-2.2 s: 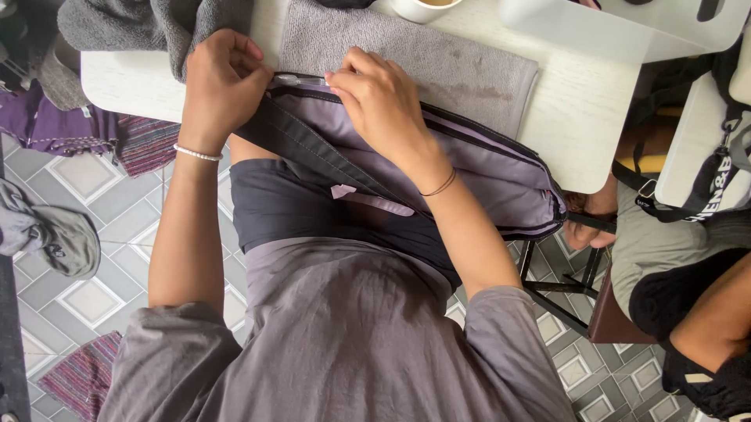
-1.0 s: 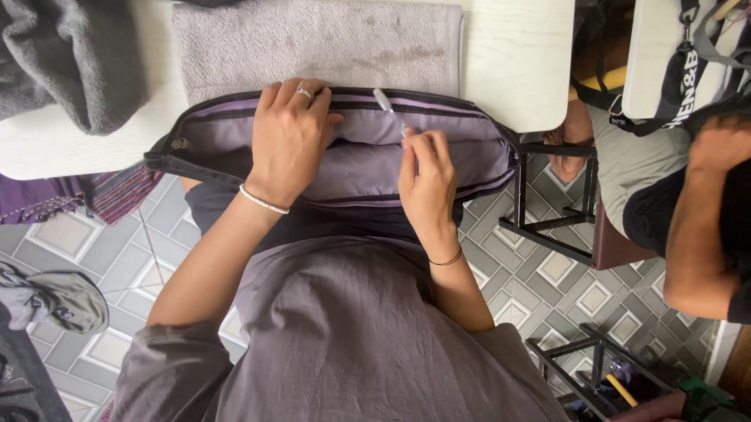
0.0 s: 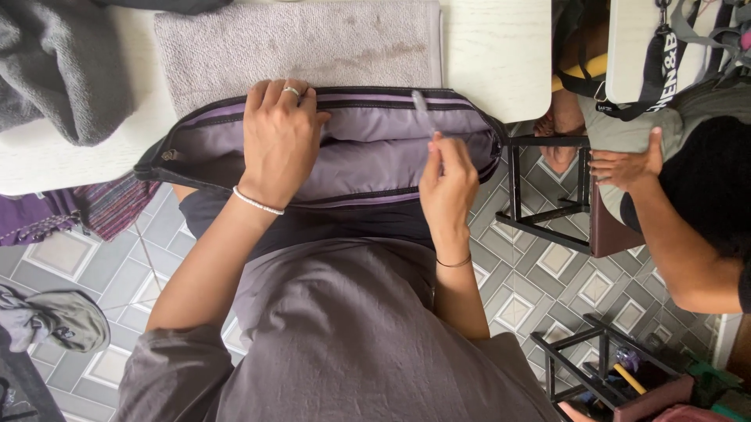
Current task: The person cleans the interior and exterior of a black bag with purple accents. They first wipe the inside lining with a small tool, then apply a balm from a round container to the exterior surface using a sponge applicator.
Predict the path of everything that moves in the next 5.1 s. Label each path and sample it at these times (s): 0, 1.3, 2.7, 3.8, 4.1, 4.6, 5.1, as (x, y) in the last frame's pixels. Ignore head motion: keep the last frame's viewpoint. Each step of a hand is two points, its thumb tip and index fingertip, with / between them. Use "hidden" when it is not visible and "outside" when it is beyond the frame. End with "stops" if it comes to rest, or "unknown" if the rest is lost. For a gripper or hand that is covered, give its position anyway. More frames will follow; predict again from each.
black bag with purple lining and handles: (334, 148) (351, 153) (351, 146) (353, 146) (348, 146) stops
clear toothbrush: (431, 124) (465, 45) (428, 102) (407, 96) (380, 104) (438, 98) (442, 93)
left hand: (322, 114)/(312, 96) (361, 111)/(359, 84) (371, 110)/(360, 84) (371, 110)/(354, 75) stops
right hand: (434, 149)/(432, 142) (458, 71)/(463, 53) (437, 131)/(436, 106) (419, 129)/(412, 102) (394, 132)/(386, 104) (445, 129)/(445, 103) (440, 128)/(443, 99)

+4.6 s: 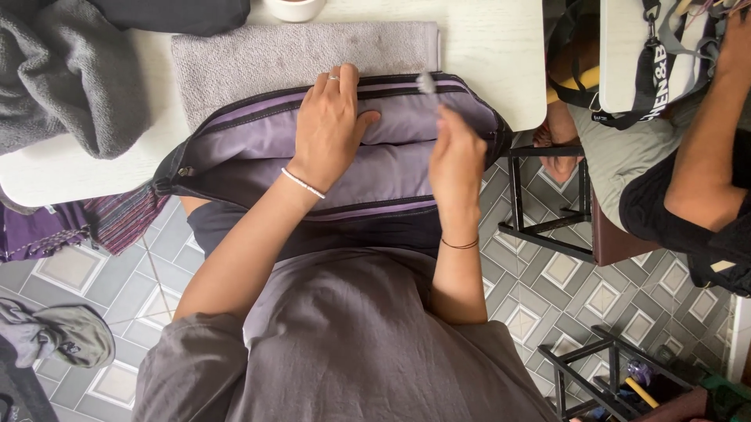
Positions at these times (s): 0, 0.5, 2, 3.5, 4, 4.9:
black bag with purple lining and handles: (352, 150) (351, 151) (334, 152) (359, 146) (360, 147) (347, 149)
clear toothbrush: (437, 102) (440, 97) hidden (437, 106) (390, 108) (416, 108)
left hand: (371, 114)/(355, 79) (371, 114)/(354, 80) (370, 106)/(352, 77) (369, 114)/(354, 83) (369, 115)/(357, 80) (225, 148)/(197, 134)
right hand: (444, 130)/(444, 106) (440, 130)/(441, 102) outside (439, 139)/(439, 108) (399, 143)/(393, 118) (422, 140)/(422, 117)

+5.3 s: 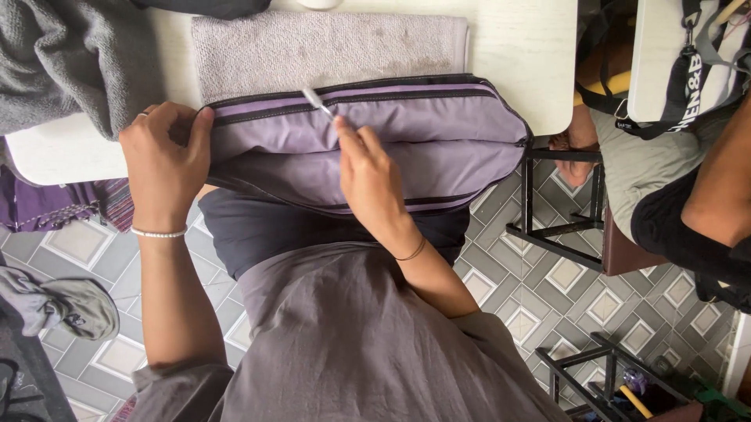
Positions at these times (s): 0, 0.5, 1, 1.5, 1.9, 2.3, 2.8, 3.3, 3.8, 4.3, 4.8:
clear toothbrush: (327, 113) (365, 106) (321, 107) (256, 120) (231, 131) (212, 43) (214, 70) (215, 91) (385, 89) (489, 73) (492, 103)
dark gray towel: (76, 61) (76, 61) (76, 61) (76, 61) (76, 61) (76, 61) (61, 90) (238, 107) (380, 93) (470, 87) (190, 50)
left hand: (206, 118)/(195, 124) (207, 111)/(200, 119) (196, 109)/(198, 114) (192, 109)/(199, 112) (187, 109)/(198, 113) (186, 108)/(194, 116) (186, 115)/(192, 121) (192, 107)/(196, 112) (194, 103)/(195, 103) (196, 100)/(198, 103) (198, 105)/(199, 109)
right hand: (346, 149)/(337, 120) (377, 137)/(371, 114) (341, 135)/(328, 113) (285, 144)/(267, 122) (268, 148)/(248, 125) (213, 100)/(240, 88) (57, 45)/outside (268, 110)/(249, 76) (389, 99)/(402, 73) (483, 97)/(502, 77) (220, 46)/(215, 14)

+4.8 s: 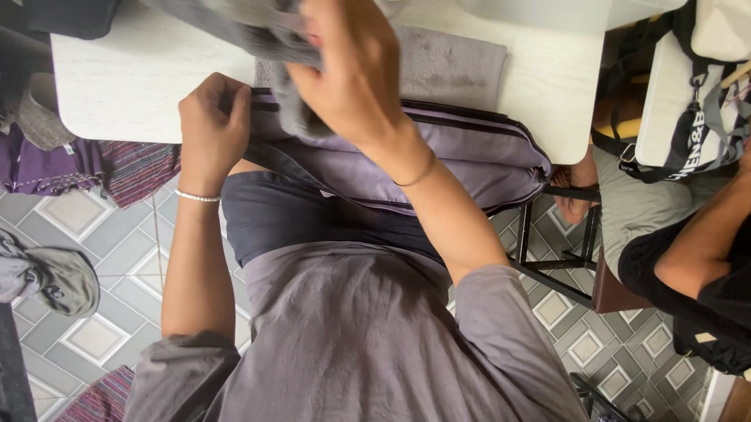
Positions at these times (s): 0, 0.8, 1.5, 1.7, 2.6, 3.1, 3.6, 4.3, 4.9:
black bag with purple lining and handles: (393, 162) (381, 152) (402, 180) (426, 198) (501, 214) (426, 191) (420, 160) (373, 180) (397, 214)
clear toothbrush: (522, 130) (521, 174) (682, 195) (720, 212) (683, 322) (570, 234) hidden hidden (551, 174)
dark gray towel: (270, 41) (147, 23) stops
left hand: (243, 93)/(243, 98) (242, 92)/(237, 81) (157, 66)/(144, 131) (355, 195)/(288, 74) (410, 194)/(377, 204) (298, 170)/(271, 163) (306, 230)/(294, 217) outside/(205, 398) (321, 209)/(275, 190)
right hand: (290, 41)/(300, 11) (464, 223)/(520, 172) (567, 196)/(634, 211) (580, 198)/(677, 217) (615, 277)/(665, 292) (490, 218)/(531, 231) (750, 209)/outside (447, 109)/(500, 108) (490, 227)/(555, 194)

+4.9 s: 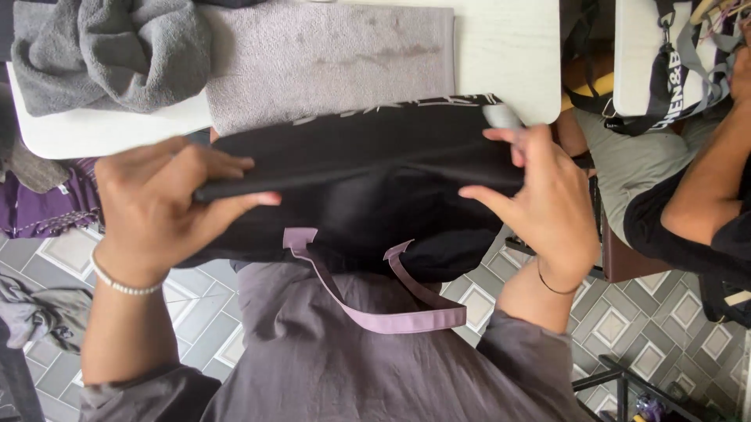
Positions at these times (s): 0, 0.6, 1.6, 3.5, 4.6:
black bag with purple lining and handles: (358, 188) (366, 150) (347, 134) (331, 121) (356, 107)
clear toothbrush: (512, 129) (539, 25) (493, 28) hidden outside
left hand: (278, 189)/(229, 175) (253, 14)/(210, 52) (220, 26)/(203, 33) (260, 28)/(248, 43) (252, 18)/(243, 34)
right hand: (461, 194)/(517, 148) (504, 56)/(527, 47) (481, 49)/(487, 49) unknown

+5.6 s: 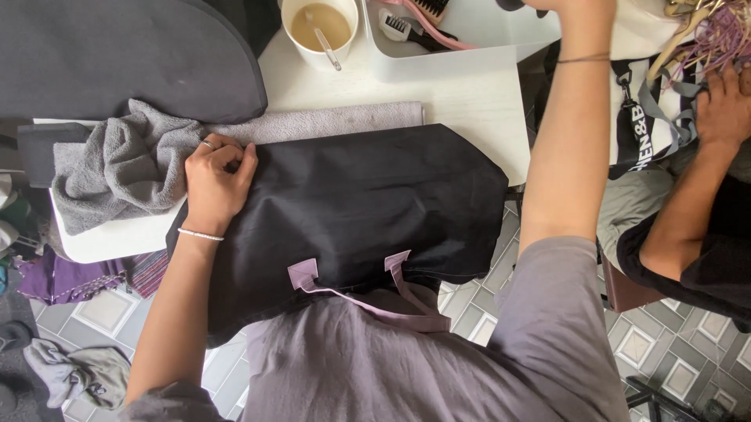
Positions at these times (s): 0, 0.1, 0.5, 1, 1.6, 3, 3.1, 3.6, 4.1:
black bag with purple lining and handles: (346, 211) (347, 214) (348, 216) (338, 228) stops
round leather balm tin: (516, 19) (520, 23) (489, 106) (493, 116) (314, 218) (288, 239) (277, 234) (286, 220) (298, 216)
round black sponge applicator: hidden (526, 37) (481, 121) (475, 121) (478, 130) stops
left hand: (253, 148)/(243, 170) (251, 149)/(243, 164) (257, 156)/(246, 165) (276, 200)/(259, 182) (284, 198)/(332, 204) (258, 209)/(300, 227) (249, 202)/(296, 227) (261, 202)/(307, 207) (270, 195)/(310, 187)

